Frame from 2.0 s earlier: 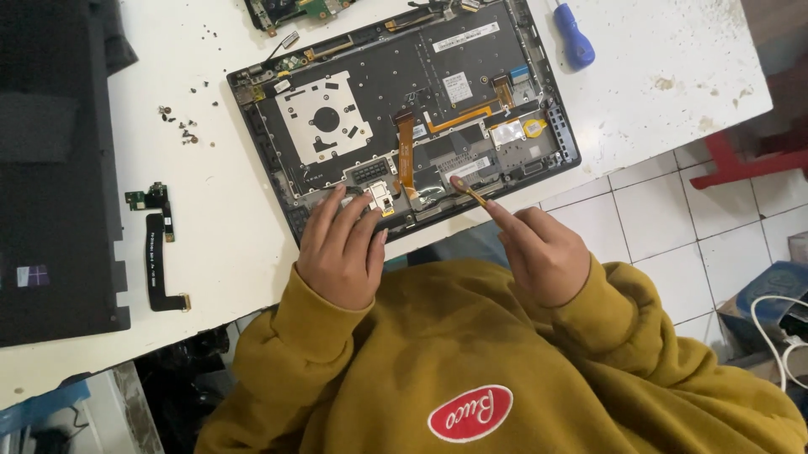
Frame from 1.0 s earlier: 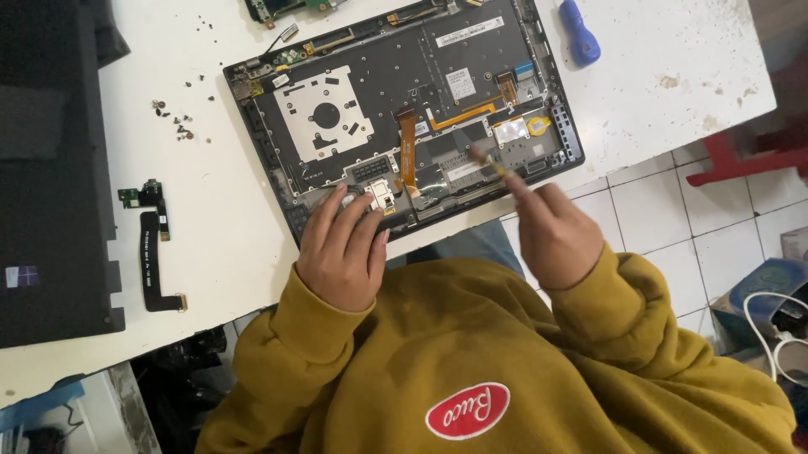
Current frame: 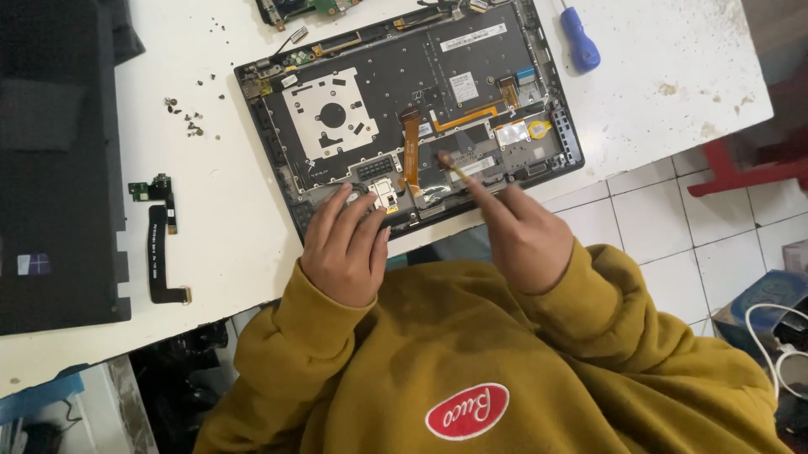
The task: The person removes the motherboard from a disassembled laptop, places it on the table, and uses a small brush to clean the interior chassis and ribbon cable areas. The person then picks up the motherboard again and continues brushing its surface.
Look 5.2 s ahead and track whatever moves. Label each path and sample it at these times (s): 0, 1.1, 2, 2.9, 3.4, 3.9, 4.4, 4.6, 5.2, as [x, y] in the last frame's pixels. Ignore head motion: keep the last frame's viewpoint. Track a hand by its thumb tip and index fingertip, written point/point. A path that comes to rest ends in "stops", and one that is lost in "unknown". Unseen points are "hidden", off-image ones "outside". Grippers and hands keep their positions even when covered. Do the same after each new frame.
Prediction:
small yellow-handled brush: [460, 173] [400, 186] [390, 167] [389, 177] [391, 176] [400, 169] [396, 169] [383, 182] [395, 161]
left hand: [386, 226]/[384, 210] [332, 238]/[330, 226] [337, 238]/[335, 226] stops
right hand: [491, 206]/[470, 181] [443, 218]/[416, 197] [430, 203]/[406, 181] [428, 210]/[403, 186] [425, 211]/[402, 190] [434, 207]/[411, 183] [433, 202]/[409, 180] [422, 213]/[399, 193] [433, 198]/[409, 176]

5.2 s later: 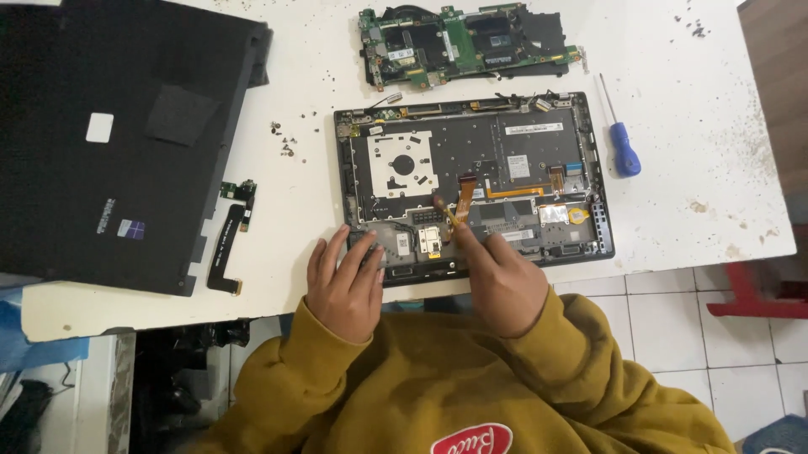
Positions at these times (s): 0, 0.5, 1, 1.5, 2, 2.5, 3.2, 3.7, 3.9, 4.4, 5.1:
small yellow-handled brush: [449, 214] [448, 219] [450, 223] [435, 246] [442, 244] [450, 234] [431, 245] [433, 251] [430, 250] stops
right hand: [476, 254]/[459, 230] [472, 259]/[459, 235] [477, 259]/[462, 236] [468, 280]/[450, 256] [476, 282]/[457, 253] [484, 268]/[461, 242] [466, 274]/[443, 255] [472, 282]/[444, 259] [467, 278]/[441, 257] stops

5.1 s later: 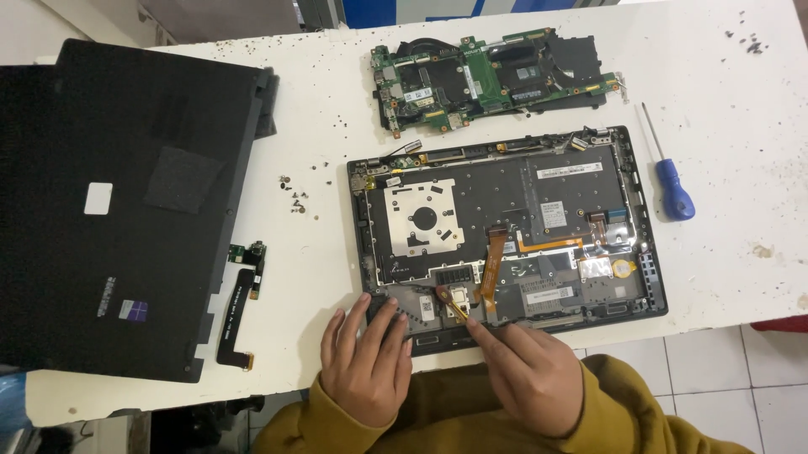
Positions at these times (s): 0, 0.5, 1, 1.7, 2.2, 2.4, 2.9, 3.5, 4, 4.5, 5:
small yellow-handled brush: [456, 309] [457, 307] [458, 307] [458, 306] [460, 308] [460, 307] [460, 308] [458, 306] [464, 301] [474, 292] [465, 293]
right hand: [493, 347]/[471, 320] [494, 345]/[473, 319] [495, 346]/[473, 319] [494, 346]/[474, 317] [494, 347]/[475, 318] [493, 346]/[475, 319] [492, 349]/[476, 319] [491, 349]/[468, 320] [500, 350]/[472, 319] [503, 347]/[483, 309] [501, 342]/[478, 310]

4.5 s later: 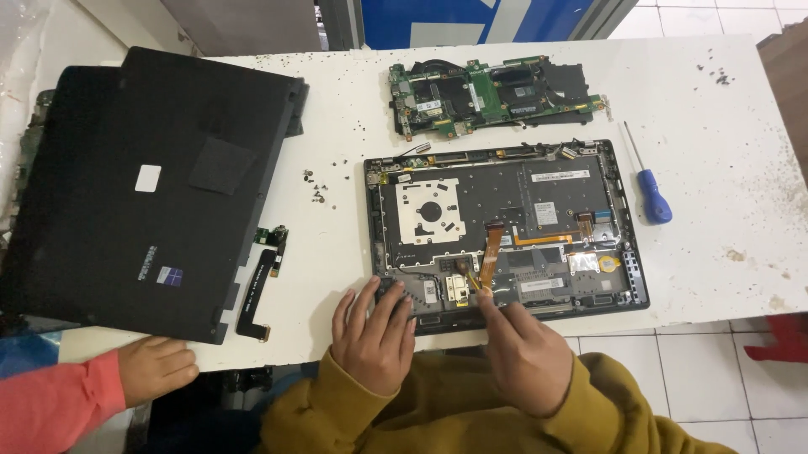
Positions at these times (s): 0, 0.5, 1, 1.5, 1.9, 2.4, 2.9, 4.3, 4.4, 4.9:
small yellow-handled brush: [472, 280] [464, 280] [474, 278] [470, 281] [459, 295] [501, 236] [493, 202] [498, 204] [529, 196] [562, 183]
left hand: [412, 321]/[411, 303] [412, 323]/[410, 304] [411, 321]/[410, 303] [414, 323]/[410, 304] [412, 321]/[410, 304] [443, 313]/[435, 290] [456, 295]/[434, 255] stops
right hand: [498, 331]/[480, 295] [496, 327]/[475, 296] [510, 327]/[484, 293] [501, 326]/[480, 295] [493, 337]/[470, 307] [518, 274]/[509, 249] [511, 245]/[499, 211] [518, 250]/[505, 214] [542, 240]/[534, 203] [571, 229]/[565, 190]

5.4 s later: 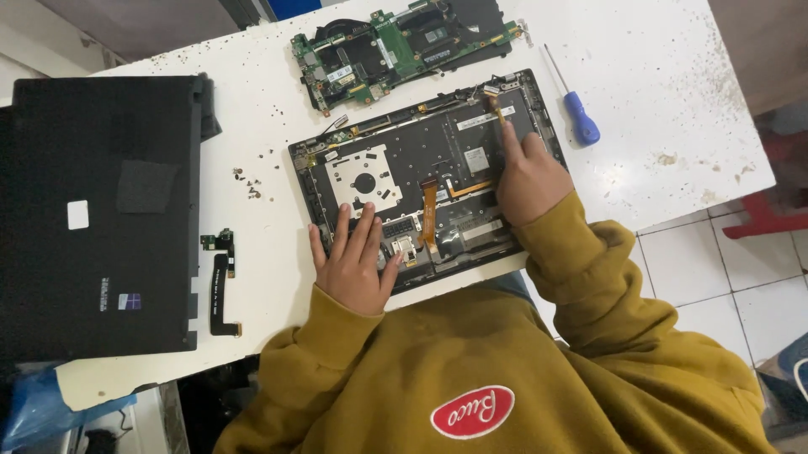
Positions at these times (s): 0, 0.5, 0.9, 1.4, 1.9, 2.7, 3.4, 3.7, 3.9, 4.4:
small yellow-handled brush: [499, 111] [528, 112] [535, 99] [536, 98] [537, 109] [506, 132] [471, 186] [461, 184] [485, 163] [422, 174]
left hand: [402, 256]/[381, 223] [402, 253]/[379, 222] [402, 254]/[379, 223] [409, 259]/[379, 221] [410, 260]/[379, 222] [427, 286]/[378, 221] stops
right hand: [517, 164]/[507, 126] [538, 166]/[533, 124] [547, 154]/[539, 113] [549, 151]/[541, 114] [549, 163]/[544, 127] [514, 182]/[509, 144] [496, 227]/[478, 198] [487, 227]/[470, 195] [499, 208]/[489, 175] [443, 215]/[429, 184]

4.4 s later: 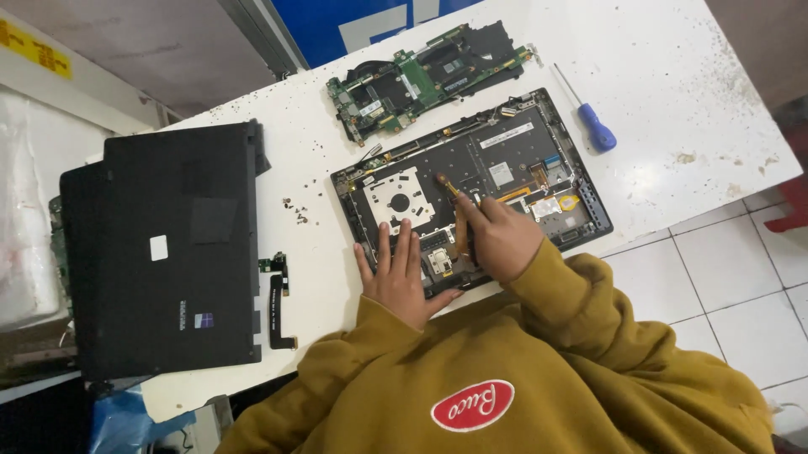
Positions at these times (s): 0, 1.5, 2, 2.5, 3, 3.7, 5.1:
small yellow-handled brush: [452, 189] [383, 216] [364, 202] [369, 225] [365, 214] [389, 245] [441, 220]
left hand: [461, 291]/[416, 235] [392, 276]/[371, 251] [367, 274]/[360, 244] [367, 274]/[357, 246] [367, 273]/[350, 246] [366, 271]/[352, 247] [381, 283]/[387, 268]
right hand: [474, 225]/[459, 198] [422, 235]/[394, 216] [402, 224]/[378, 209] [411, 241]/[385, 227] [401, 232]/[376, 217] [426, 262]/[405, 250] [471, 243]/[454, 229]

